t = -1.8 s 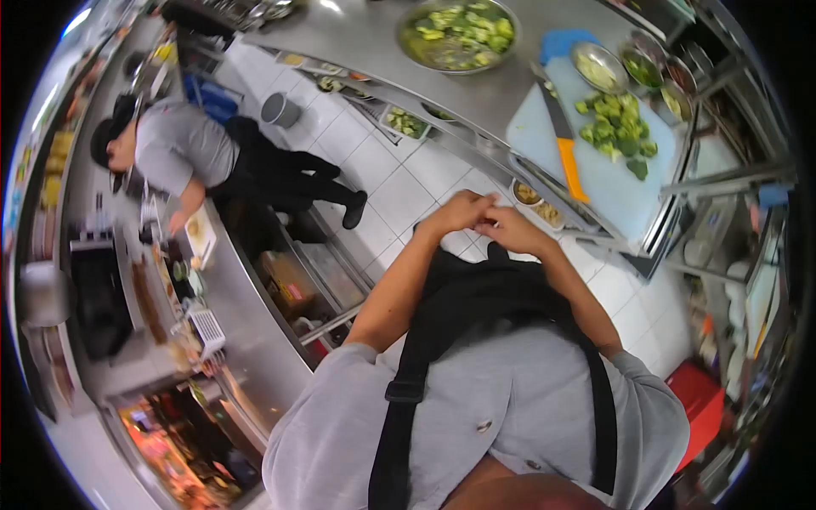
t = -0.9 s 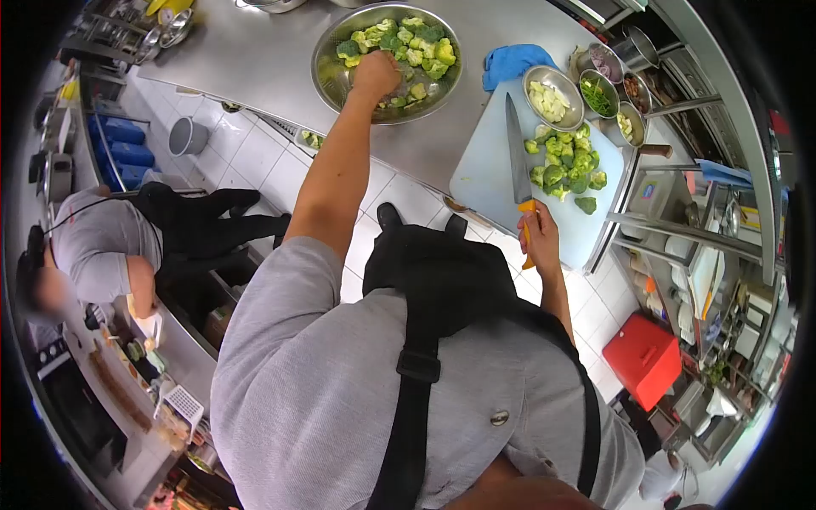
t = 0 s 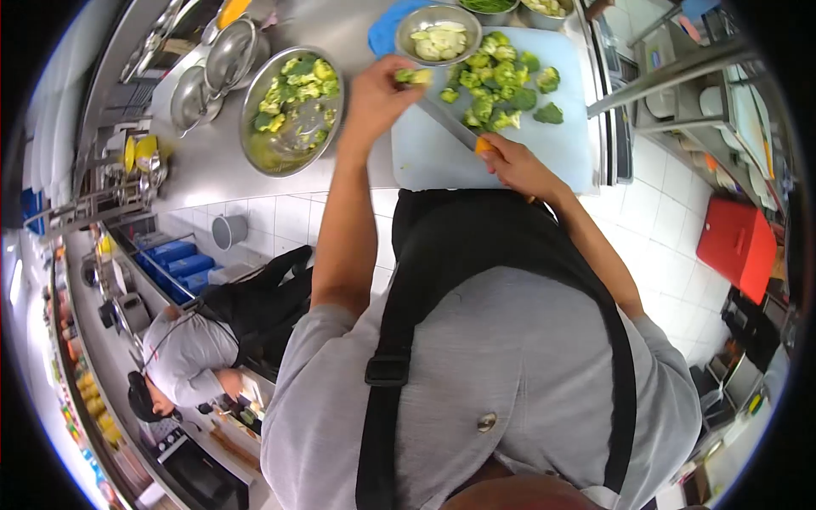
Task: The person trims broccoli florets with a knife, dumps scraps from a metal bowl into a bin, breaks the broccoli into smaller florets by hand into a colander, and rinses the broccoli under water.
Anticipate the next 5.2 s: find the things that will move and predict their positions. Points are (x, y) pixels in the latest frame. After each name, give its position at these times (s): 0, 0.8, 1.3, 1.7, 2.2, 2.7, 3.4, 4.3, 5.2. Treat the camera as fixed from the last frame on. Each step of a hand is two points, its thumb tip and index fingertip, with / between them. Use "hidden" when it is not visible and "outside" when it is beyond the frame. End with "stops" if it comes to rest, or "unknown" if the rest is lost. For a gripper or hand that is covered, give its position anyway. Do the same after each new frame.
orange-handled chef's knife: (464, 135) (464, 134) (455, 120) (443, 123) (448, 127) (465, 139) (475, 160) (468, 156) (459, 157)
broccoli floret: hidden hidden hidden hidden (354, 129) (421, 134) (419, 131) (406, 144) (413, 148)
left hand: (421, 86)/(415, 70) (491, 50)/(491, 46) (258, 81)/(256, 77) (270, 119)/(260, 117) (343, 136)/(335, 120) (424, 140)/(412, 134) (423, 136)/(412, 133) (391, 143)/(403, 141) (402, 151)/(406, 144)
right hand: (483, 154)/(481, 146) (480, 151)/(476, 146) (482, 146)/(480, 139) (471, 154)/(473, 139) (468, 155)/(472, 140) (490, 163)/(488, 160) (510, 190)/(504, 181) (496, 175)/(491, 174) (482, 171)/(486, 182)

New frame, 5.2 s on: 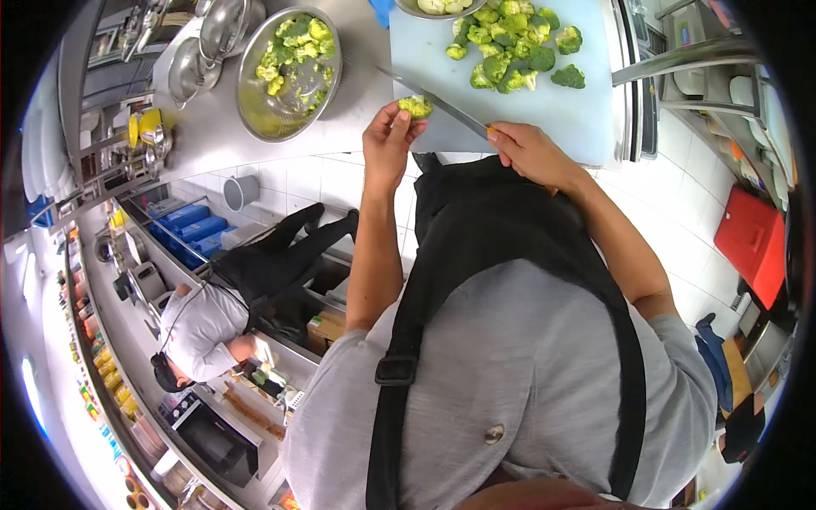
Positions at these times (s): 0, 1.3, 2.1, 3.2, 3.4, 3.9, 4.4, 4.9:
orange-handled chef's knife: (465, 120) (475, 118) (485, 118) (466, 107) (483, 108) (479, 120) (452, 120) (465, 111)
broccoli floret: hidden (272, 78) (427, 99) (431, 99) (452, 65) hidden hidden hidden
left hand: (404, 113)/(408, 104) (268, 83)/(271, 81) (423, 100)/(415, 101) (423, 101)/(419, 101) (444, 71)/(439, 67) (537, 32)/(527, 24) (283, 89)/(278, 90) (422, 111)/(410, 100)
right hand: (491, 136)/(496, 148) (505, 137)/(509, 152) (514, 137)/(515, 150) (494, 123)/(497, 133) (510, 126)/(511, 136) (506, 138)/(502, 139) (483, 132)/(484, 146) (493, 130)/(496, 140)

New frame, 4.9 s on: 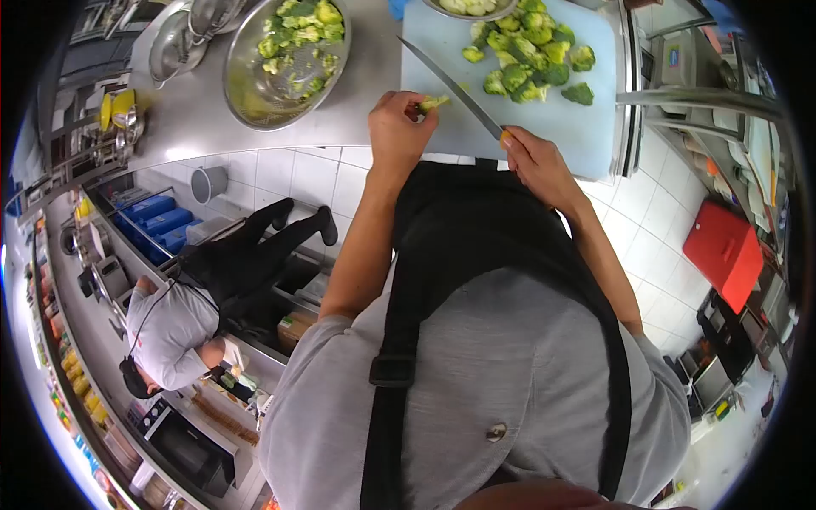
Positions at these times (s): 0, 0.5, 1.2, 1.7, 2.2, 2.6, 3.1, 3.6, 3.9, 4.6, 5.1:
broccoli floret: hidden hidden hidden hidden (427, 95) (439, 109) (489, 50) hidden hidden hidden hidden
broccoli floret: hidden hidden hidden hidden hidden hidden hidden hidden (267, 48) (426, 110) (432, 98)
left hand: (434, 111)/(422, 98) (444, 115)/(431, 104) (518, 24)/(501, 7) (277, 61)/(265, 62) (427, 105)/(415, 91) (450, 113)/(434, 109) (495, 57)/(482, 47) (432, 10)/outside (266, 50)/(259, 46) (418, 103)/(417, 98) (430, 99)/(417, 96)
right hand: (509, 138)/(508, 147) (500, 145)/(496, 145) (508, 143)/(504, 149) (512, 140)/(509, 142) (509, 132)/(509, 138) (504, 137)/(503, 142) (498, 133)/(493, 138) (500, 130)/(496, 140) (500, 131)/(496, 140) (503, 132)/(500, 138) (516, 143)/(509, 141)

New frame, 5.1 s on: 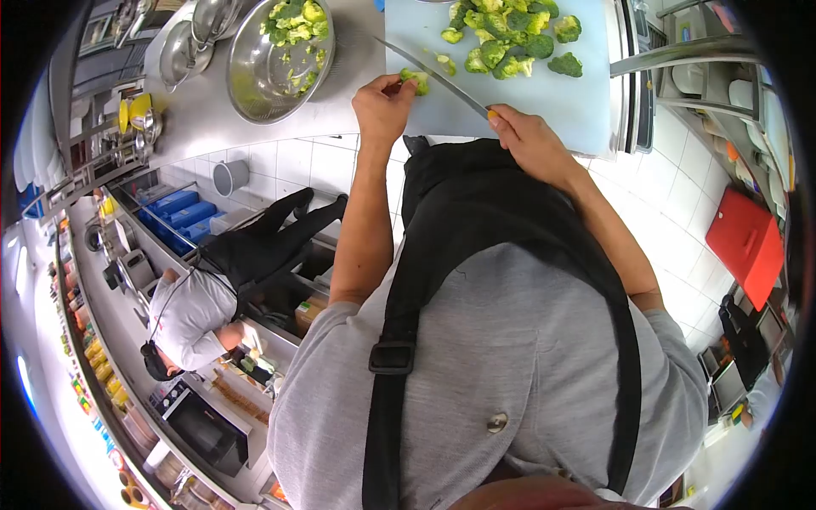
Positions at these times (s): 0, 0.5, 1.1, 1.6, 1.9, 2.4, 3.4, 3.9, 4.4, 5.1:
orange-handled chef's knife: (464, 98) (464, 100) (460, 97) (458, 91) (454, 87) (450, 82) (473, 103) (470, 107) (453, 90) (461, 94)
broccoli floret: (416, 82) (419, 79) (468, 3) hidden hidden hidden hidden hidden hidden hidden
broccoli floret: hidden hidden hidden hidden hidden (267, 35) (422, 82) (421, 82) (413, 84) outside
left hand: (412, 83)/(401, 81) (416, 79)/(404, 81) (467, 14)/outside (315, 24)/(309, 18) (276, 39)/(265, 38) (281, 38)/(263, 44) (423, 85)/(414, 87) (423, 82)/(412, 87) (410, 92)/(402, 78) outside
right hand: (495, 118)/(492, 117) (492, 123)/(491, 123) (479, 106)/(481, 113) (487, 104)/(484, 111) (483, 108)/(480, 110) (474, 104)/(476, 99) (506, 127)/(500, 123) (500, 134)/(497, 128) (479, 110)/(480, 113) (479, 113)/(482, 116)

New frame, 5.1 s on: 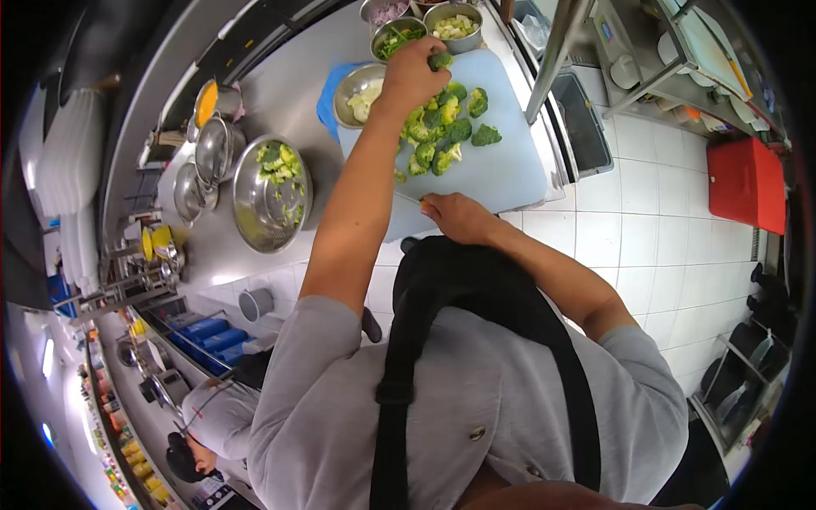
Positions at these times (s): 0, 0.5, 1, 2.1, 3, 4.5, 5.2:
broccoli floret: hidden hidden (267, 173) (374, 196) hidden hidden hidden
broccoli floret: hidden hidden hidden hidden (263, 177) (364, 214) hidden
left hand: (444, 69)/(443, 47) (286, 99)/(291, 88) (279, 177)/(276, 181) (372, 192)/(367, 202) (280, 173)/(279, 179) (365, 221)/(358, 207) (445, 85)/(442, 66)

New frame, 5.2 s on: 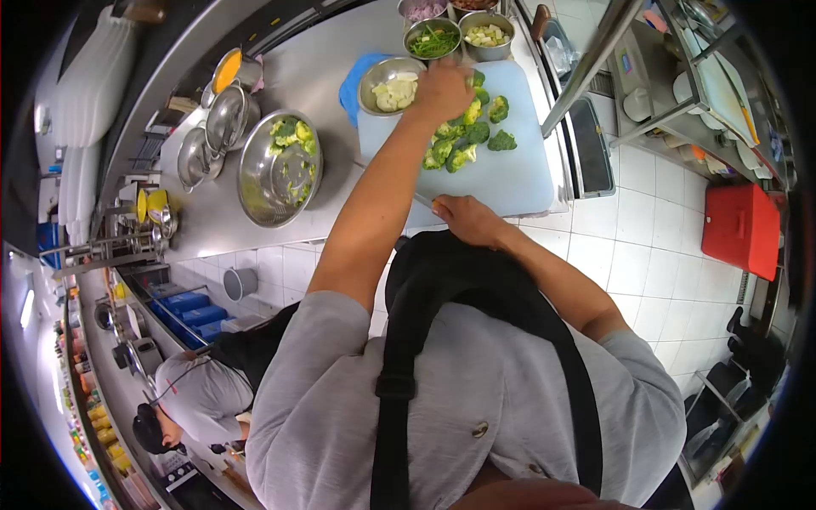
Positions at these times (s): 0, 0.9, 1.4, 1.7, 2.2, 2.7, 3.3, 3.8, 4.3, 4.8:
orange-handled chef's knife: (422, 200) (401, 185) (414, 183) (417, 189) (423, 201) (422, 195) (425, 195) (424, 192) (413, 186) (414, 183)
broccoli floret: hidden (275, 152) (367, 184) (375, 189) (376, 188) (355, 186) (431, 94) hidden hidden hidden
left hand: (472, 87)/(472, 69) (274, 154)/(268, 146) (363, 192)/(356, 188) (380, 193)/(368, 190) (376, 194)/(371, 190) (341, 195)/(359, 179) (437, 107)/(426, 81) (451, 108)/(445, 83) (276, 150)/(269, 145) (273, 149)/(268, 158)

